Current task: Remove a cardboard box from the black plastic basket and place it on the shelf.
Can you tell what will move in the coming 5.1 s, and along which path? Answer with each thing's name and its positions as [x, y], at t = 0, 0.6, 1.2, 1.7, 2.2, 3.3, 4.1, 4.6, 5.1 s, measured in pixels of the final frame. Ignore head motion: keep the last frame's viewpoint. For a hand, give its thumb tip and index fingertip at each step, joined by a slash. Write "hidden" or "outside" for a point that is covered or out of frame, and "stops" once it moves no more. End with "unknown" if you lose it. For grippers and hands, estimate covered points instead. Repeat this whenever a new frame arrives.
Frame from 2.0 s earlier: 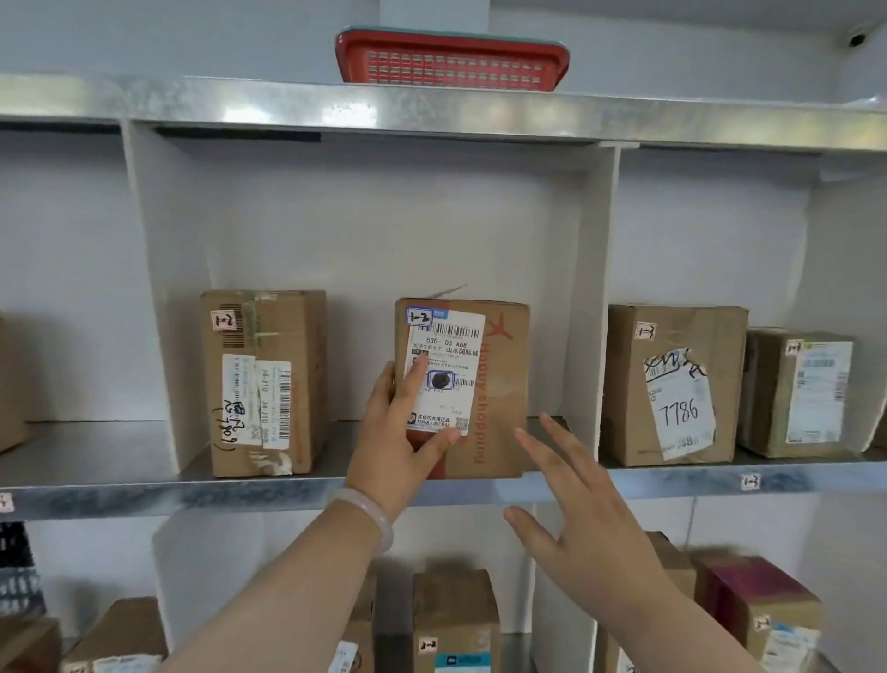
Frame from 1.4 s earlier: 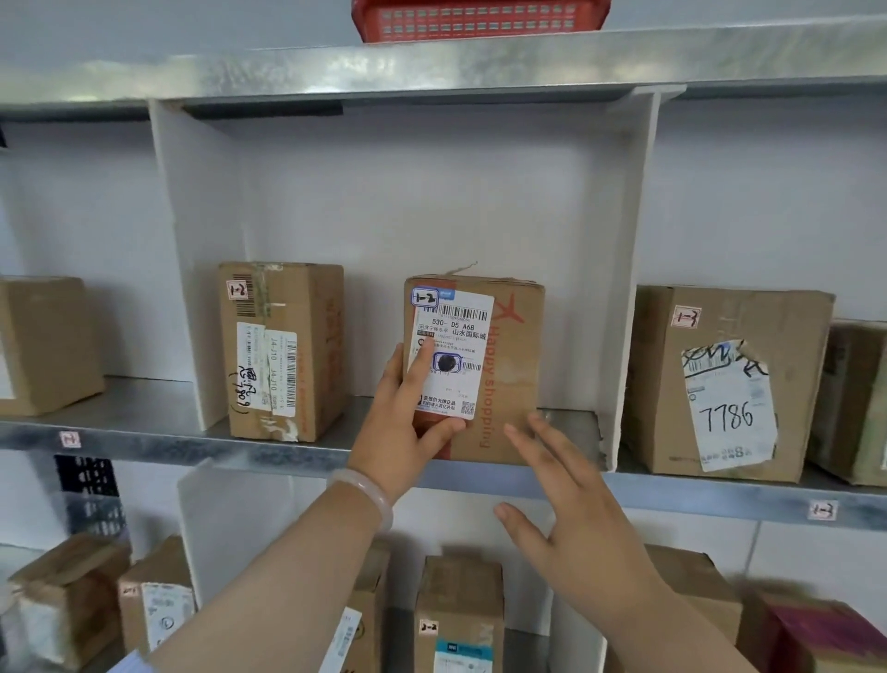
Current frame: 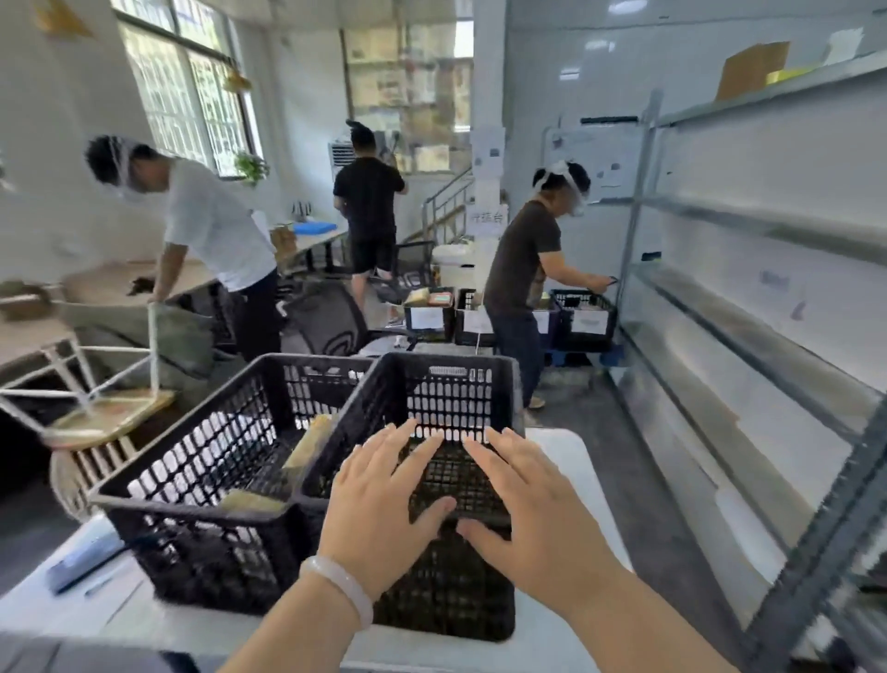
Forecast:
cardboard box with 1-4 sticker and white label: [310, 444] [310, 444] [305, 432] [327, 445] [292, 388] [252, 365] [271, 374] [258, 403] [311, 352]
left hand: [450, 502]/[435, 437] [289, 461]/[276, 417] [299, 434]/[292, 410] [337, 459]/[319, 427] [273, 395]/[277, 375] [231, 373]/[242, 360] [246, 373]/[216, 357] [248, 399]/[251, 363] [285, 337]/[297, 315]
right hand: [458, 519]/[466, 437] [303, 453]/[311, 396] [310, 407]/[322, 369] [312, 408]/[330, 380] [295, 389]/[315, 364] [234, 378]/[240, 357] [264, 374]/[310, 357] [262, 373]/[280, 351] [295, 366]/[328, 328]

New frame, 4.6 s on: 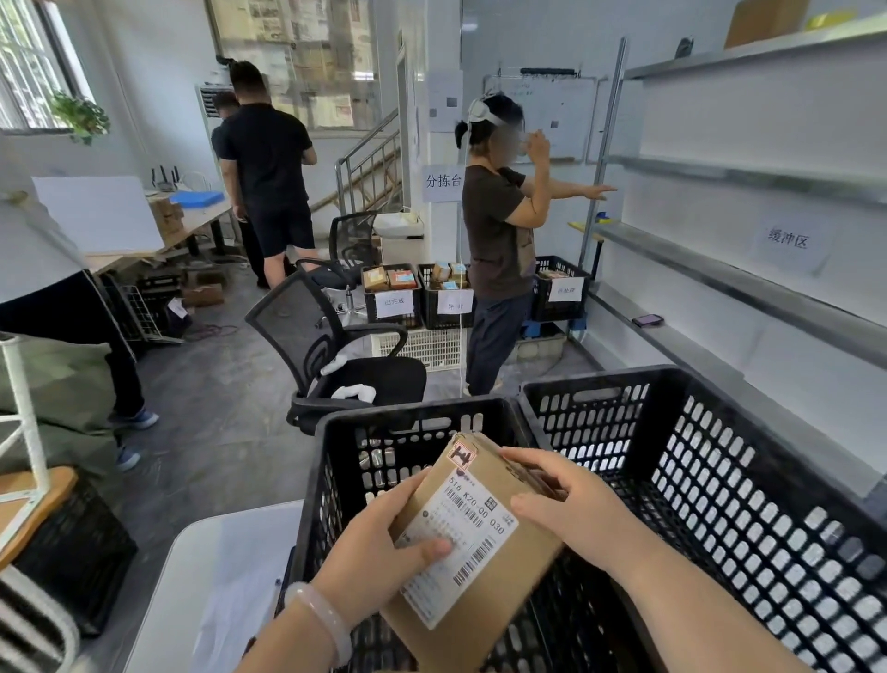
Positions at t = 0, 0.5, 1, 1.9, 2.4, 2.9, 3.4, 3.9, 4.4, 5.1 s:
cardboard box with 1-4 sticker and white label: [471, 548] [641, 449] outside hidden hidden hidden hidden hidden hidden hidden
left hand: [450, 545]/[437, 475] [602, 441]/[540, 376] outside unknown
right hand: [511, 504]/[499, 446] [670, 506]/[725, 415] outside unknown

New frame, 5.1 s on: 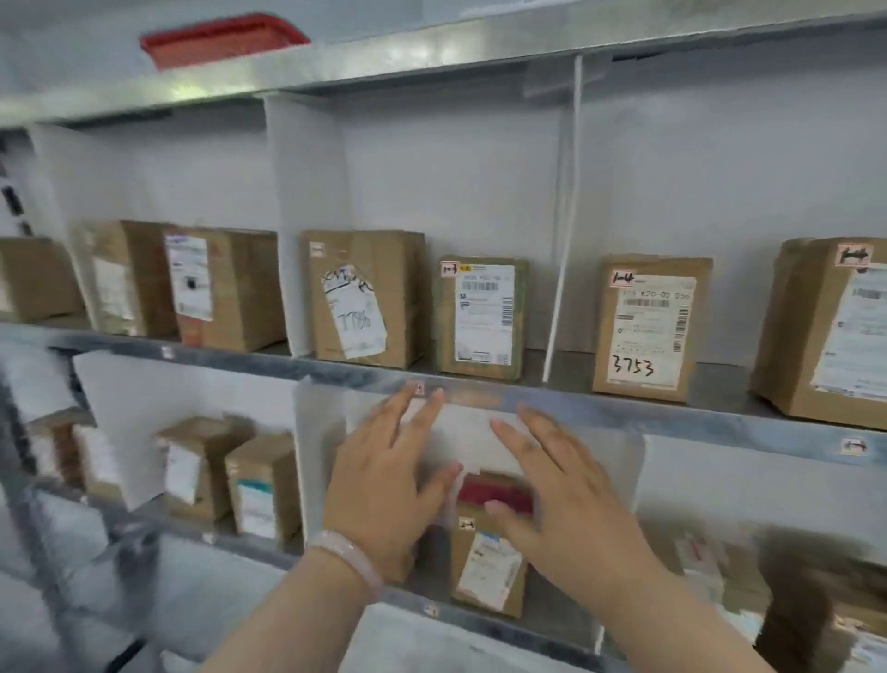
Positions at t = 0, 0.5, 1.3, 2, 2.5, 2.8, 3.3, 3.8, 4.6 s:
left hand: [459, 463]/[438, 387] outside unknown
right hand: [486, 501]/[498, 421] outside unknown

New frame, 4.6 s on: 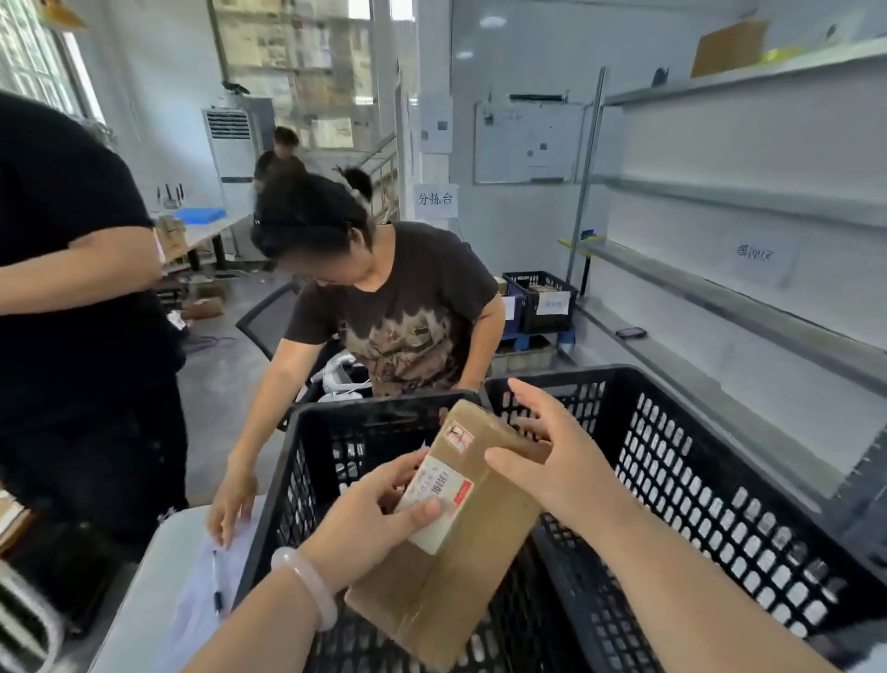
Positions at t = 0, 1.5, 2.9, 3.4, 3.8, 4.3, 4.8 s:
tall taped cardboard box with red-marked label: [450, 534] outside outside outside outside outside outside
left hand: [443, 503]/[433, 449] outside outside outside outside outside outside
right hand: [484, 450]/[507, 373] outside outside outside outside outside outside

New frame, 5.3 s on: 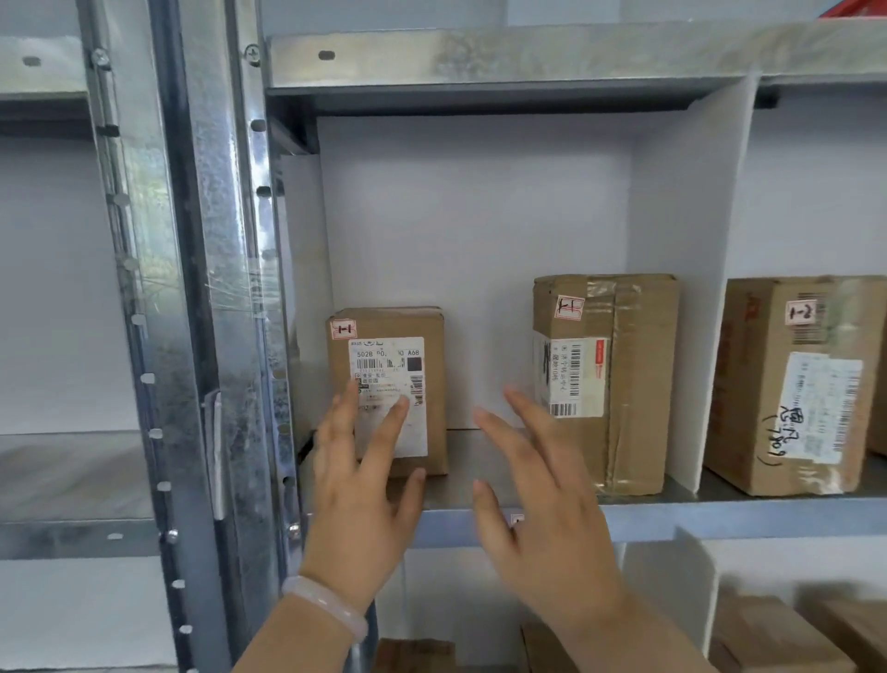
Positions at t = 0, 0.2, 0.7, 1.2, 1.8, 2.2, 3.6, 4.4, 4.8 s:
cardboard box with red Happy shopping print: [879, 409] [879, 409] [879, 409] [879, 409] [879, 409] [879, 409] outside [876, 381] [876, 381]
tall taped cardboard box with red-marked label: [607, 383] [607, 383] [582, 381] [535, 373] [488, 379] [488, 379] [488, 379] hidden hidden
taped cardboard box with 1-2 sticker and handwriting: [800, 386] [800, 386] [800, 386] [800, 386] [800, 386] [769, 375] [676, 373] stops
left hand: [416, 473]/[402, 397] [524, 466]/[507, 386] [571, 438]/[565, 352] [539, 431]/[525, 348] outside [777, 453]/[799, 370] outside outside outside
right hand: [478, 475]/[480, 406] [613, 445]/[633, 383] [605, 456]/[599, 388] [573, 460]/[580, 382] [864, 455]/outside [815, 460]/[848, 384] outside outside outside

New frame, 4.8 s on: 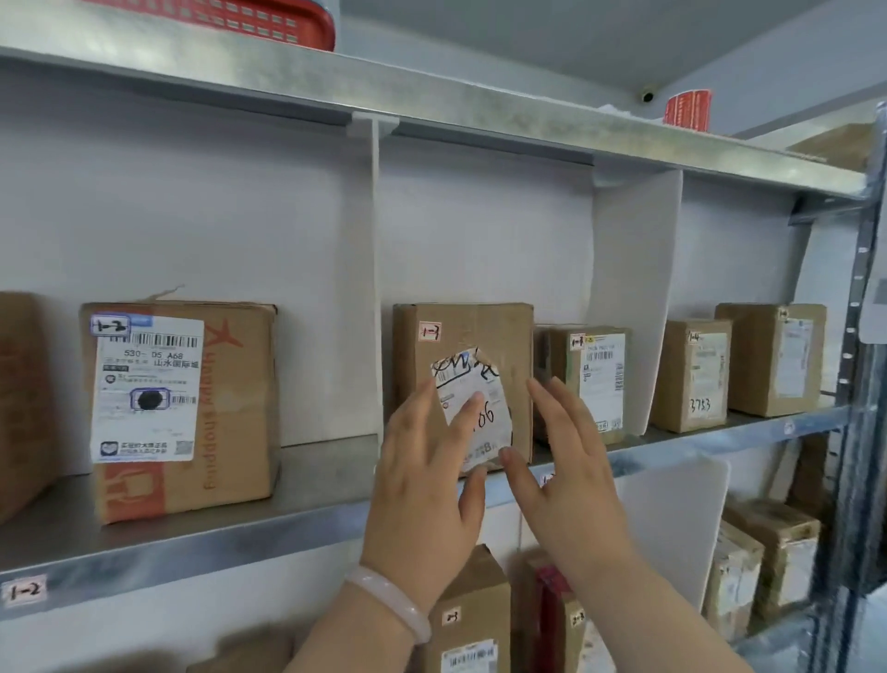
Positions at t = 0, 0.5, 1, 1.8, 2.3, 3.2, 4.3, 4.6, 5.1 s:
cardboard box with 1-4 sticker and white label: [772, 358] [772, 358] [772, 358] [772, 358] [772, 358] [772, 358] [772, 358] [772, 358] [752, 355]
cardboard box marked 7786: [464, 386] [462, 385] [449, 383] [421, 393] stops
left hand: [479, 470]/[474, 394] [452, 453]/[460, 380] [446, 451]/[455, 381] [558, 413]/[579, 370] [578, 431]/[581, 380] [731, 430]/[733, 376] [738, 390]/[727, 346] [800, 383]/[798, 337] [744, 384]/[753, 338]
right hand: [505, 449]/[530, 380] [495, 443]/[508, 373] [497, 449]/[521, 372] [586, 428]/[595, 372] [591, 429]/[608, 370] [733, 410]/[752, 366] [783, 390]/[795, 354] [808, 378]/[833, 341] [762, 385]/[783, 345]

